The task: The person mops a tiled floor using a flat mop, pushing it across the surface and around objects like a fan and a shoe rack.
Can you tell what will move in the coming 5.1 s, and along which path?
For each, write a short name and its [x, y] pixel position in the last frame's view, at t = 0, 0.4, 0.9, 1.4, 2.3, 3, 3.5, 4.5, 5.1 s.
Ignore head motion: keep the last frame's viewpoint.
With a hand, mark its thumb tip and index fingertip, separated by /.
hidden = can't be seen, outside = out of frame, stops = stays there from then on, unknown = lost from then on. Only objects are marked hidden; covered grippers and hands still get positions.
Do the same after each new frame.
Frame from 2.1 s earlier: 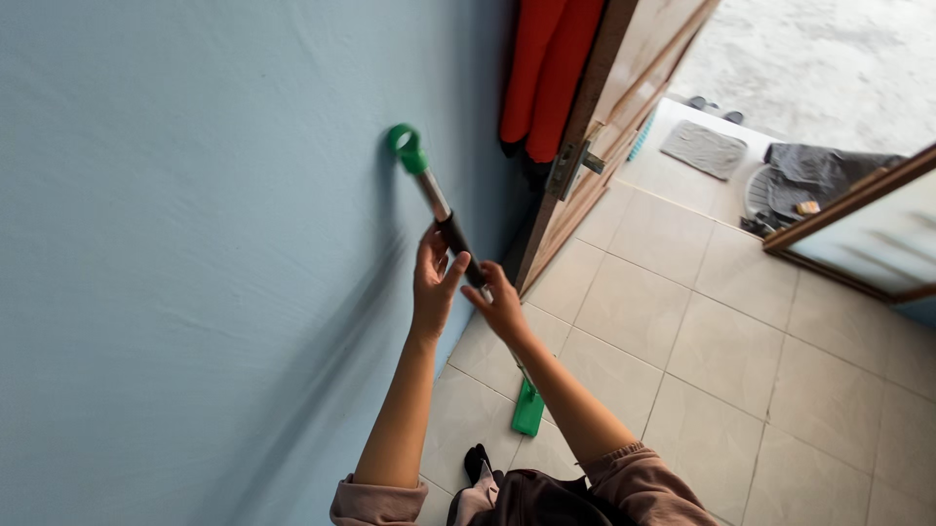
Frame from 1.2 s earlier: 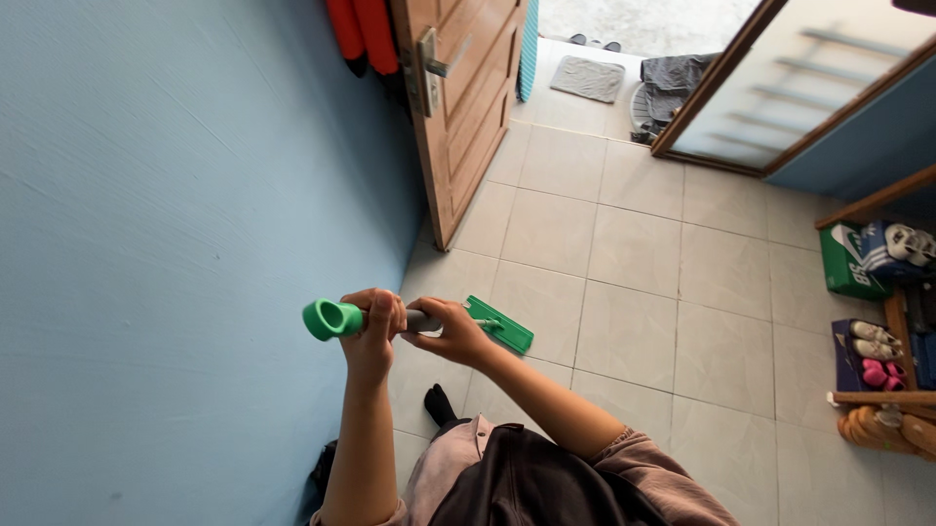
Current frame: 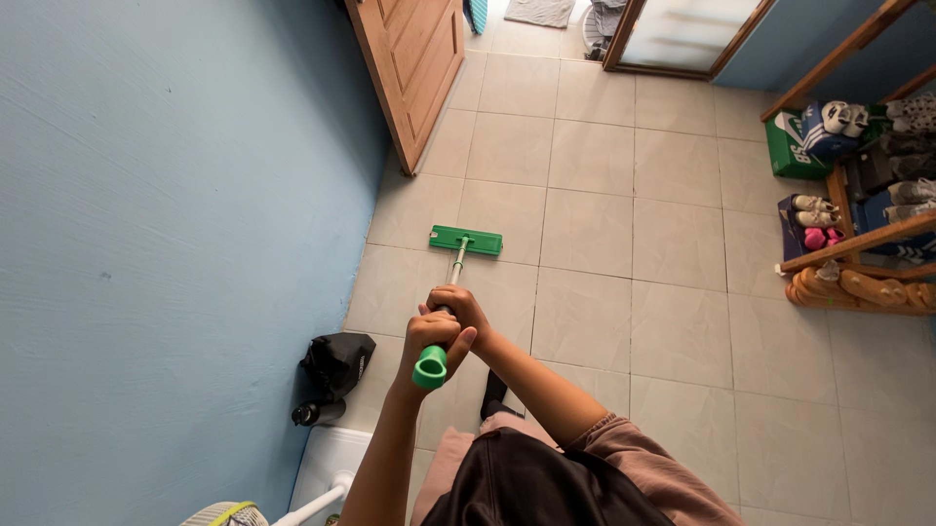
green flat mop with metal pole: [453, 282] [509, 357] [569, 350] [731, 476] outside outside outside outside outside
left hand: [475, 329]/[444, 348] [535, 456]/[484, 458] [599, 436]/[565, 447] outside outside outside outside [878, 373]/[864, 403] outside
right hand: [421, 306]/[438, 312] [460, 383]/[483, 389] [530, 380]/[546, 386] [659, 496]/[682, 504] outside [798, 521]/outside outside [845, 379]/[861, 383] [920, 345]/[934, 346]

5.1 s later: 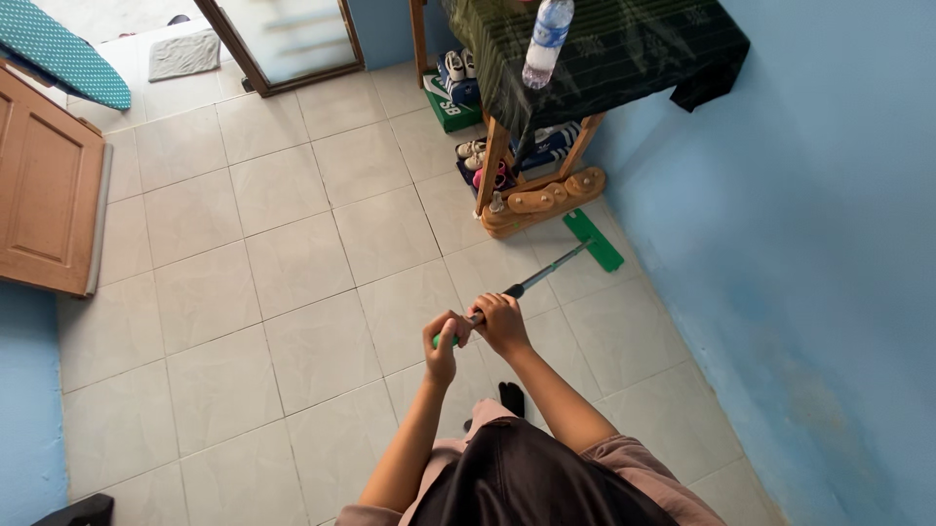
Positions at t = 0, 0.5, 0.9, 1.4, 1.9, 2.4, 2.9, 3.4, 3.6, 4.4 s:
green flat mop with metal pole: [525, 285] [568, 270] [538, 336] [423, 516] [432, 406] [474, 283] [449, 201] [393, 133] [374, 113] [356, 30]
left hand: [451, 320]/[456, 338] [499, 300]/[502, 325] [458, 400]/[468, 430] outside outside [548, 357]/[532, 376] [513, 258]/[510, 273] [445, 186]/[440, 201] [416, 168]/[414, 180] [386, 74]/[385, 85]
right hand: [469, 317]/[477, 314] [506, 307]/[513, 303] [473, 386]/[484, 380] outside [406, 512]/[423, 504] [476, 354]/[496, 349] [460, 267]/[477, 262] [404, 192]/[418, 193] [382, 175]/[397, 177] [364, 91]/[372, 93]

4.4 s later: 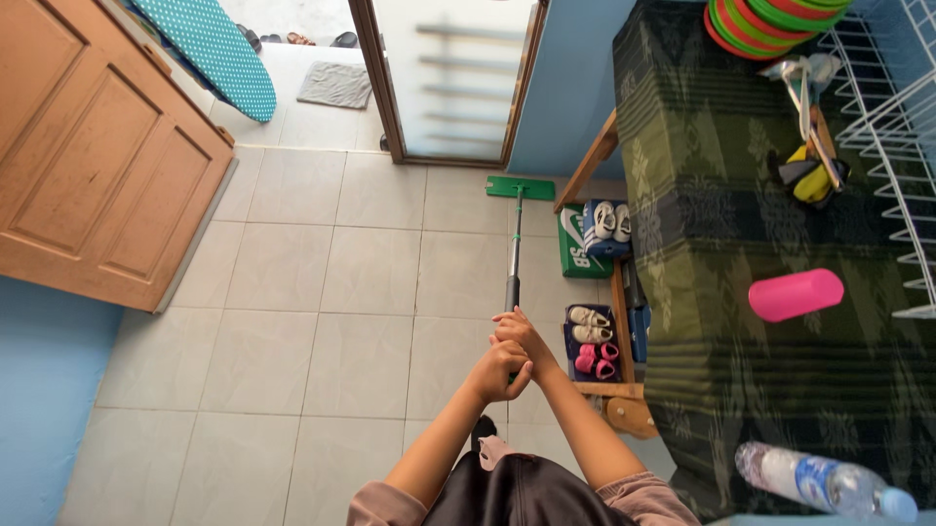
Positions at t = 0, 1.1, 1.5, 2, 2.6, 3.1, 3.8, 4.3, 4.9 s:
green flat mop with metal pole: [513, 272] outside [309, 512] [369, 303] [360, 279] [171, 473] [109, 444] [175, 267] [47, 279]
left hand: [527, 367]/[520, 377] outside outside [377, 408]/[366, 419] [371, 386]/[359, 396] outside outside [187, 356]/[178, 370] [36, 379]/[40, 394]
right hand: [492, 339]/[500, 344] outside outside [353, 366]/[364, 373] [345, 351]/[357, 357] [163, 525]/outside [124, 503]/[142, 514] [175, 334]/[187, 339] [53, 336]/[86, 346]

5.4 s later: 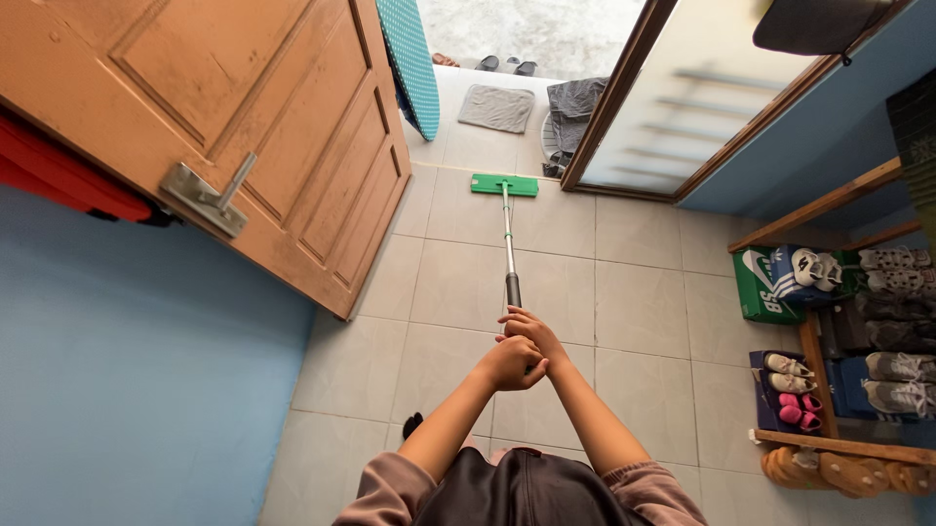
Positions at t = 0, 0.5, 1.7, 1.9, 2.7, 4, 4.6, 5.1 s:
green flat mop with metal pole: [510, 269] [463, 265] [383, 245] [398, 237] [366, 240] [374, 239] [408, 337] outside
left hand: [546, 364]/[531, 373] [496, 379]/[474, 372] [368, 333]/[352, 323] [380, 328]/[372, 320] [355, 334]/[345, 326] [364, 331]/[357, 326] [412, 460]/[405, 457] outside
right hand: [497, 336]/[511, 337] [453, 308]/[467, 316] [372, 289]/[391, 292] [388, 283]/[398, 285] [355, 286]/[375, 288] [370, 292]/[380, 289] [400, 387]/[409, 390] outside

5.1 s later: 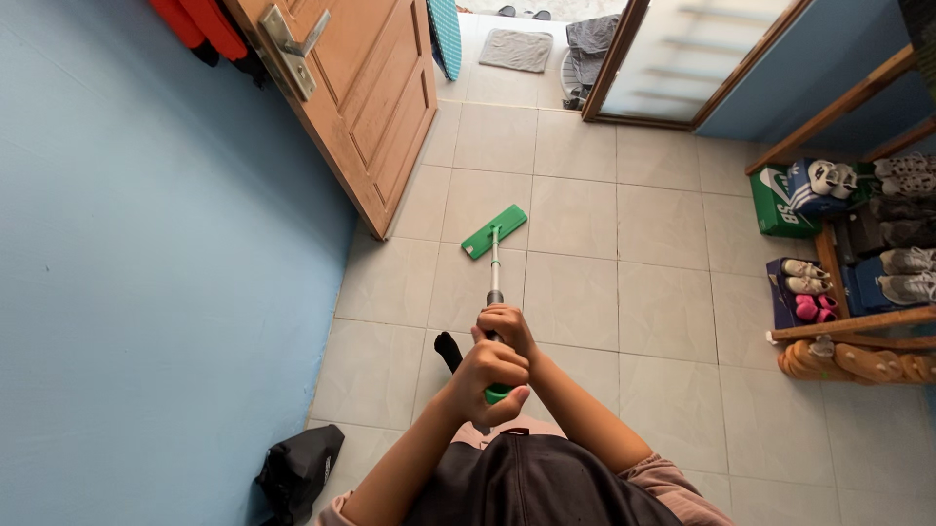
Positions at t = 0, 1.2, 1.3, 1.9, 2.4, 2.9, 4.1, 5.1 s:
green flat mop with metal pole: [494, 286] [530, 343] [531, 336] [540, 377] [529, 477] outside outside outside
left hand: [517, 396]/[493, 391] [542, 468]/[534, 464] [545, 452]/[531, 448] [546, 506]/[532, 498] outside outside outside outside
right hand: [474, 329]/[493, 333] [498, 373]/[518, 378] [503, 364]/[519, 371] [507, 397]/[526, 406] [486, 491]/[504, 499] outside outside outside

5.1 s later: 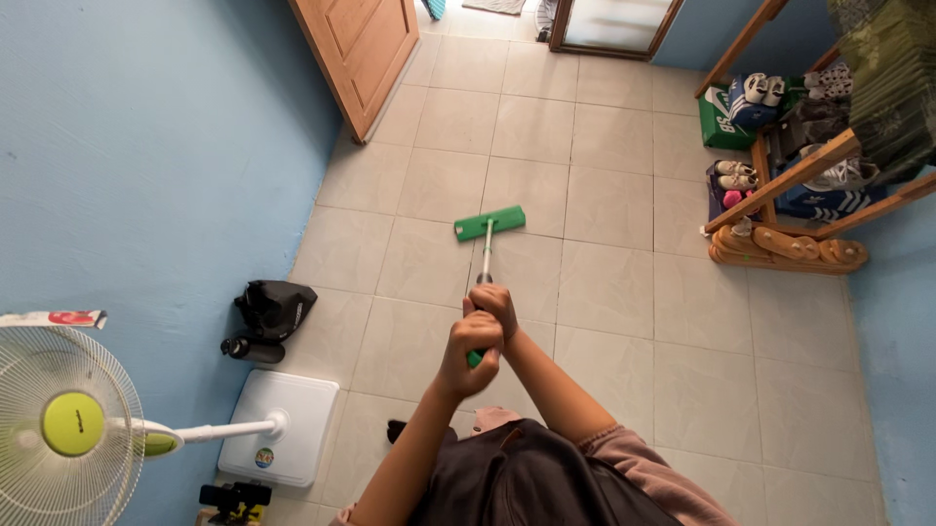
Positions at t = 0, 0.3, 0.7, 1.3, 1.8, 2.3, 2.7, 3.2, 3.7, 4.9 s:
green flat mop with metal pole: [486, 270] [482, 282] [471, 400] [458, 475] [519, 471] [592, 484] [690, 522] outside outside [840, 363]
left hand: [492, 354]/[486, 352] [489, 368]/[480, 370] outside/[424, 524] outside outside outside outside outside outside [917, 508]/[893, 503]
right hand: [462, 296]/[484, 308] [456, 319]/[470, 326] [426, 414]/[452, 429] [429, 477]/[445, 495] [496, 501]/[510, 516] [554, 500]/[570, 512] outside outside outside [800, 393]/[806, 401]

